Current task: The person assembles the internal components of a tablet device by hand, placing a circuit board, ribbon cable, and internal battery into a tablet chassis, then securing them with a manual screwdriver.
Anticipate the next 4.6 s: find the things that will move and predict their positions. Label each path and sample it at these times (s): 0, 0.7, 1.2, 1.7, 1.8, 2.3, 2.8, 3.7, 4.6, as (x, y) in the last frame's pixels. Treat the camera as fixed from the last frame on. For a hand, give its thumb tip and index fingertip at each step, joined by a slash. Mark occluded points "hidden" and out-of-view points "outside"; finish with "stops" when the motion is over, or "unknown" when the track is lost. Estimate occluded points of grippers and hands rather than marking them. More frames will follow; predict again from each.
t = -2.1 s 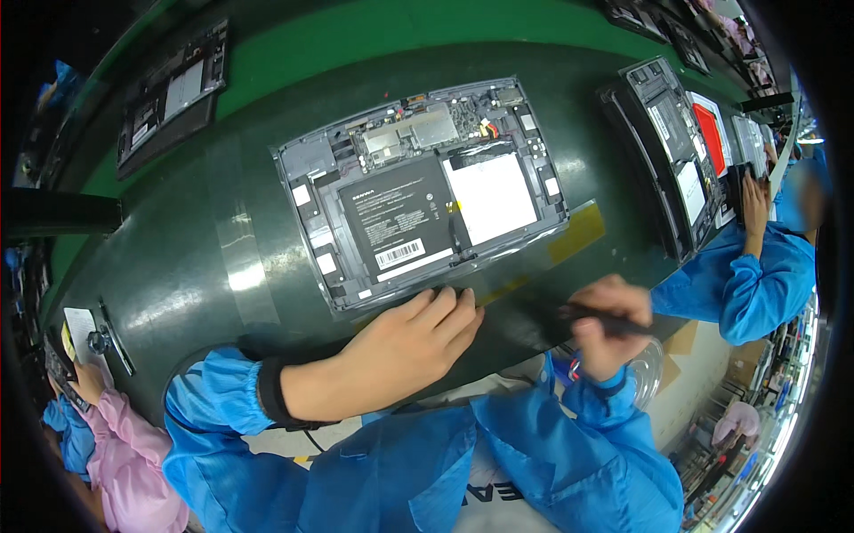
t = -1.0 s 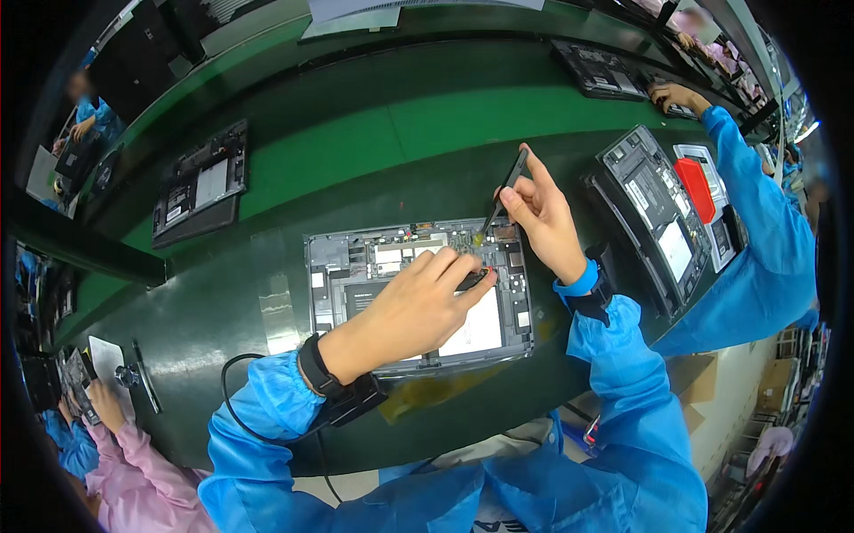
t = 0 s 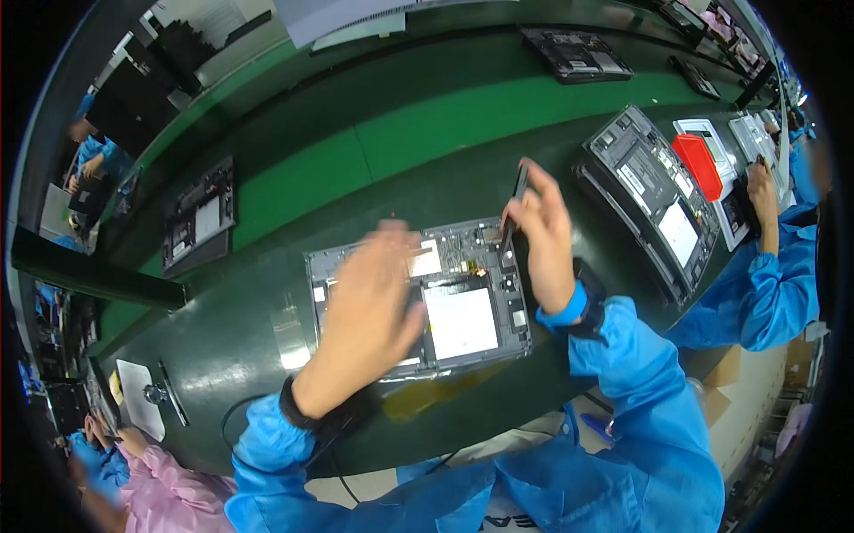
black tweezers: (515, 203) (520, 205) hidden hidden hidden (532, 159) (544, 177) (564, 212) hidden
open tablet chassis with battery: (418, 296) (356, 172) (349, 98) stops
open tablet chassis with battery: (653, 197) (653, 197) (653, 197) (580, 199) (527, 202) (419, 208) (438, 211) (444, 246) (455, 272)
open tablet chassis with battery: (627, 233) (627, 233) (627, 233) (566, 269) (523, 280) (445, 283) (461, 288) (473, 326) hidden
left hand: (415, 306)/(417, 240) (280, 173)/(278, 155) (568, 100)/(571, 113) (484, 172)/(495, 179) (407, 204)/(425, 201) (510, 402)/(510, 352) (393, 405)/(380, 363) (333, 293)/(349, 272) (471, 315)/(468, 276)
right hand: (509, 204)/(521, 162) (517, 203)/(528, 168) (704, 306)/(694, 302) (652, 229)/(636, 228) (610, 204)/(594, 207) (505, 170)/(513, 185) (530, 187)/(549, 199) (534, 227)/(559, 229) (503, 204)/(511, 193)

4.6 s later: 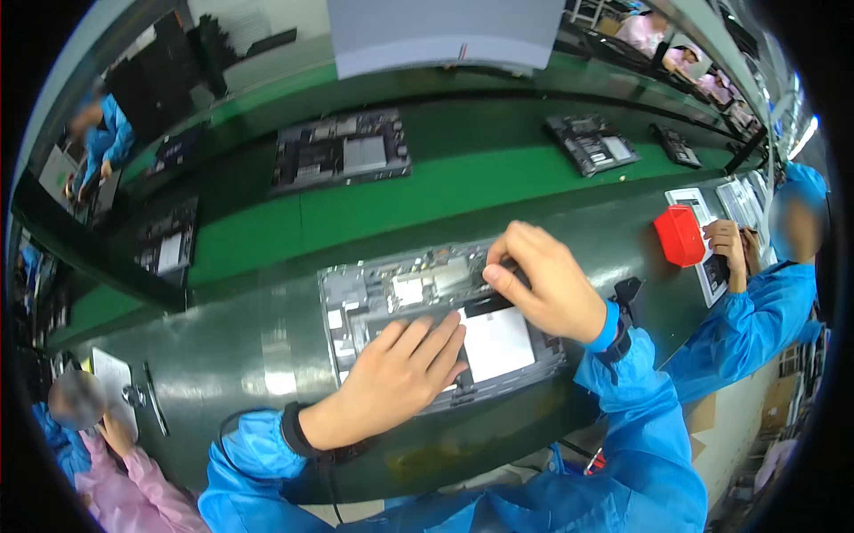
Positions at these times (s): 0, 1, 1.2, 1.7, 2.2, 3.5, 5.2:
black tweezers: hidden (477, 314) (496, 293) (493, 297) (502, 295) (524, 285) (512, 273)
right hand: (493, 271)/(501, 262) (489, 319)/(471, 300) (500, 304)/(492, 286) (508, 301)/(503, 279) (514, 299)/(510, 277) (491, 293)/(499, 292) (504, 290)/(500, 262)

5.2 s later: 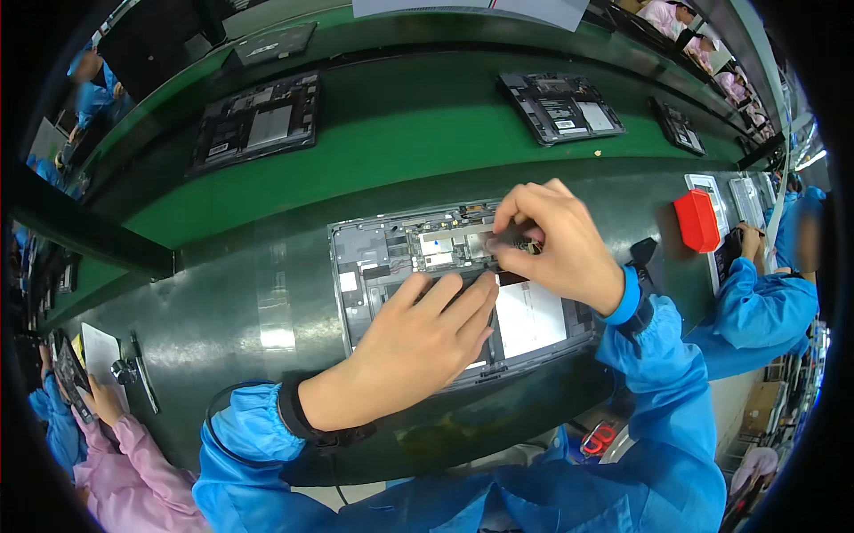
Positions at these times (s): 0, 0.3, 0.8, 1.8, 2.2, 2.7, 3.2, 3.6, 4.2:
black tweezers: (515, 240) (541, 297) (527, 294) (558, 418) (549, 428) (598, 415) (523, 330) (539, 324) (540, 425)
small yellow tape piece: hidden hidden hidden (503, 412) (503, 412) (534, 393) (451, 317) (455, 318) (436, 309)
left hand: (471, 333)/(486, 290) (469, 328)/(494, 286) (489, 337)/(516, 291) (461, 458)/(491, 416) (460, 459)/(490, 417) (448, 457)/(480, 438) (400, 384)/(438, 355) (406, 390)/(433, 355) (431, 451)/(459, 418)
right hand: (506, 258)/(503, 227) (532, 281)/(511, 258) (542, 301)/(518, 250) (528, 419)/(539, 408) (524, 423)/(532, 412) (575, 426)/(593, 396) (491, 346)/(495, 323) (505, 337)/(507, 321) (512, 425)/(518, 414)

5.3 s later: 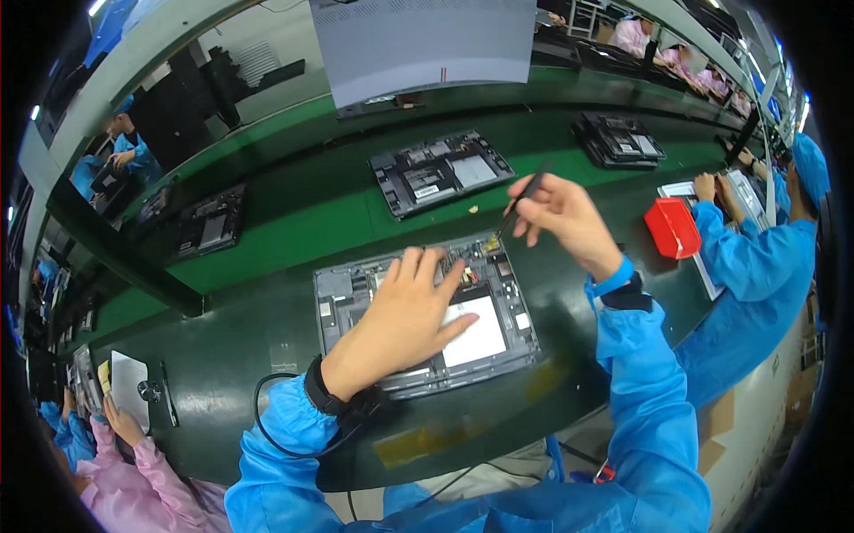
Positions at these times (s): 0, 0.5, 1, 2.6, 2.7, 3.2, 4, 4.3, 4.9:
black tweezers: (523, 197) (471, 221) (489, 195) (664, 143) (660, 142) (642, 155) (600, 184) (494, 310) (477, 317)
open tablet chassis with battery: (440, 173) (440, 173) (440, 173) (378, 190) (381, 191) (321, 151) (438, 318) (432, 326) (432, 326)
small yellow tape piece: (492, 244) (470, 282) hidden hidden hidden hidden hidden hidden hidden
left hand: (469, 317)/(459, 262) (468, 339)/(484, 288) (474, 341)/(487, 281) (301, 178)/(299, 188) (337, 180)/(336, 191) (271, 133)/(265, 138) (432, 371)/(452, 339) (440, 368)/(443, 338) (442, 372)/(447, 334)
right hand: (518, 205)/(510, 192) (466, 233)/(465, 193) (476, 228)/(476, 193) (645, 118)/(630, 128) (649, 126)/(635, 136) (678, 116)/(658, 123) (570, 171)/(545, 209) (520, 316)/(511, 294) (486, 331)/(476, 302)

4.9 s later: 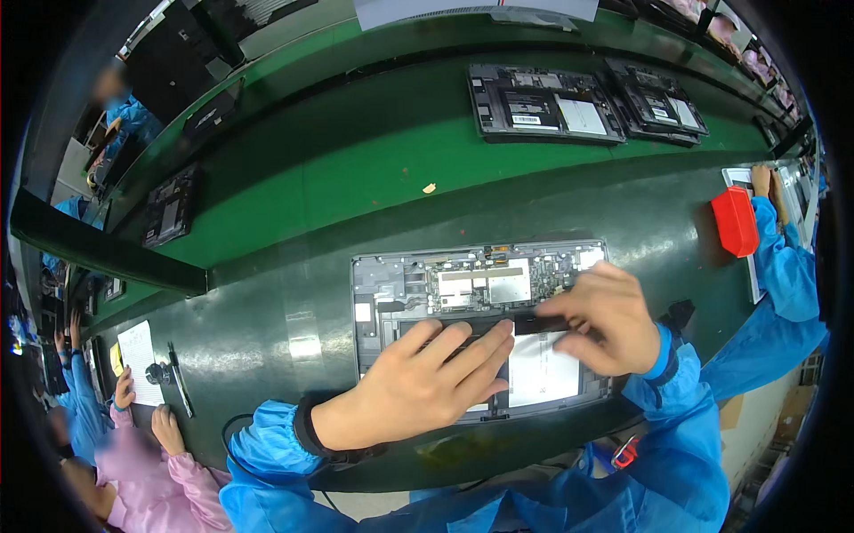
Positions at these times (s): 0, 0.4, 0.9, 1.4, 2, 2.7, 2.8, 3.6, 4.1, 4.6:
black tweezers: (540, 324) (537, 315) (535, 316) (537, 315) (590, 307) (586, 303) (587, 304) (546, 358) (535, 353) hidden
left hand: (488, 380)/(501, 340) (490, 386)/(504, 345) (490, 385)/(499, 347) (490, 384)/(502, 344) (491, 384)/(505, 340) (489, 386)/(502, 340) (487, 385)/(501, 340) (485, 370)/(502, 336) (476, 367)/(505, 335) (512, 472)/(517, 461)
right hand: (548, 341)/(543, 307) (556, 326)/(557, 301) (552, 329)/(553, 304) (551, 326)/(554, 303) (560, 310)/(573, 306) (551, 307)/(559, 306) (550, 307)/(560, 306) (540, 324)/(532, 300) (541, 327)/(526, 304) (545, 476)/(546, 458)

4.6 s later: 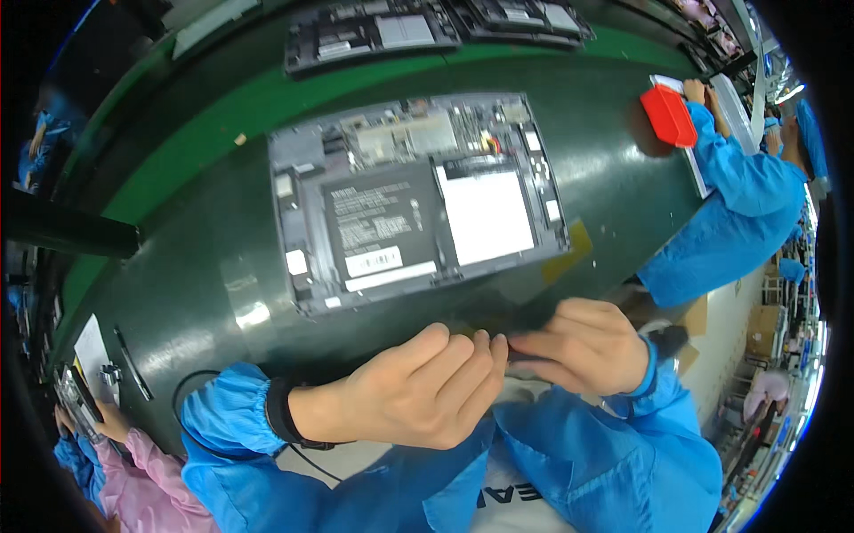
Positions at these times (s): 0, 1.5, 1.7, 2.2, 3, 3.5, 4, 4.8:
black tweezers: hidden (590, 331) (604, 256) (535, 203) (618, 282) (537, 344) (630, 290) (469, 87)
small yellow tape piece: hidden (509, 321) (513, 248) (449, 213) (429, 227) (429, 227) (429, 227) hidden
left hand: (484, 359)/(486, 338) (443, 374)/(460, 341) (391, 324)/(428, 285) (387, 284)/(425, 238) (454, 389)/(462, 357) (426, 375)/(442, 338) (433, 373)/(466, 338) (458, 240)/(482, 173)
right hand: (524, 363)/(519, 330) (558, 350)/(571, 312) (571, 280)/(582, 238) (506, 228)/(506, 201) (598, 293)/(593, 280) (505, 344)/(505, 329) (623, 307)/(639, 273) (467, 96)/(458, 40)

